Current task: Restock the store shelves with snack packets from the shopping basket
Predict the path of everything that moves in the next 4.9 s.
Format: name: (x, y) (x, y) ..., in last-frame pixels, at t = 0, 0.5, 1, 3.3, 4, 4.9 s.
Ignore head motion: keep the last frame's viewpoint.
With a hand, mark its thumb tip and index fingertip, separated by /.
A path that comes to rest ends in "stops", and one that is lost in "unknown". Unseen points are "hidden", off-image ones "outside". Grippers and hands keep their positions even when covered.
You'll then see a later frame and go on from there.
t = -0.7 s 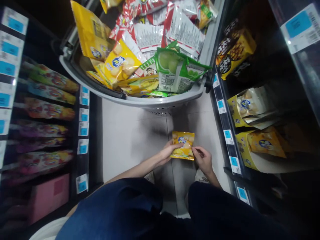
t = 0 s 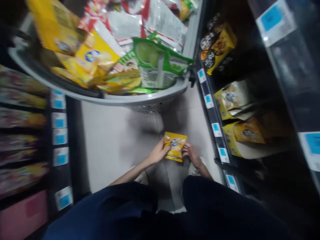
yellow snack packet with blue logo: (174, 146) (247, 137) (246, 132) stops
yellow snack packet with blue logo: (55, 28) hidden hidden (115, 133) (172, 159) (186, 148)
left hand: (172, 145)/(172, 140) (178, 152)/(179, 148) (177, 153)/(178, 149) (81, 138)/(86, 143) (170, 145)/(162, 149) (180, 158)/(178, 149)
right hand: (187, 146)/(178, 145) (238, 140)/(247, 139) (242, 137)/(260, 137) (215, 138)/(217, 135) (175, 169)/(171, 152) (182, 155)/(184, 147)

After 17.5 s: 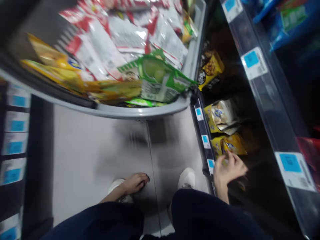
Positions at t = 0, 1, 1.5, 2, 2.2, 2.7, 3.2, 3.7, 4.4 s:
yellow snack packet with blue logo: (113, 89) (113, 89) (124, 85) (181, 157) (183, 157) (183, 160) (181, 162) (240, 162) (233, 152)
left hand: (142, 183)/(147, 185) (87, 137)/(104, 132) (93, 69)/(99, 78) (164, 133)/(164, 136) (178, 141)/(174, 142) (180, 176)/(177, 171) (179, 177)/(176, 176) (175, 168)/(174, 169) (175, 168)/(174, 169)

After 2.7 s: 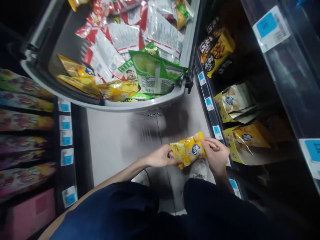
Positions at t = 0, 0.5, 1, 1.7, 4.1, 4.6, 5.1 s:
yellow snack packet with blue logo: (189, 150) (186, 152) (253, 153) (245, 142) (238, 138) stops
yellow snack packet with blue logo: (119, 90) (119, 90) (119, 90) (119, 90) (125, 87) (148, 163) (177, 145)
left hand: (185, 165)/(183, 161) (185, 166)/(183, 165) (182, 158)/(182, 160) (182, 158)/(182, 160) (106, 82)/(116, 81) (119, 132)/(119, 135) (171, 152)/(171, 150)
right hand: (202, 141)/(204, 140) (187, 158)/(191, 145) (251, 163)/(258, 151) (238, 143)/(242, 140) unknown

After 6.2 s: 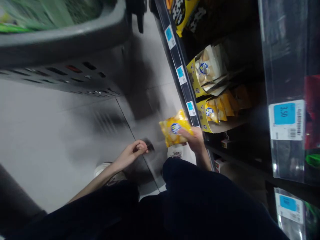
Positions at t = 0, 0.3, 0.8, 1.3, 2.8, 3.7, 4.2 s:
yellow snack packet with blue logo: (176, 129) (230, 135) (230, 132) hidden hidden hidden hidden
yellow snack packet with blue logo: hidden hidden hidden hidden hidden (97, 127) (132, 141)
right hand: (178, 129)/(180, 136) (236, 137)/(231, 146) (236, 123)/(234, 128) (235, 124)/(243, 124) unknown

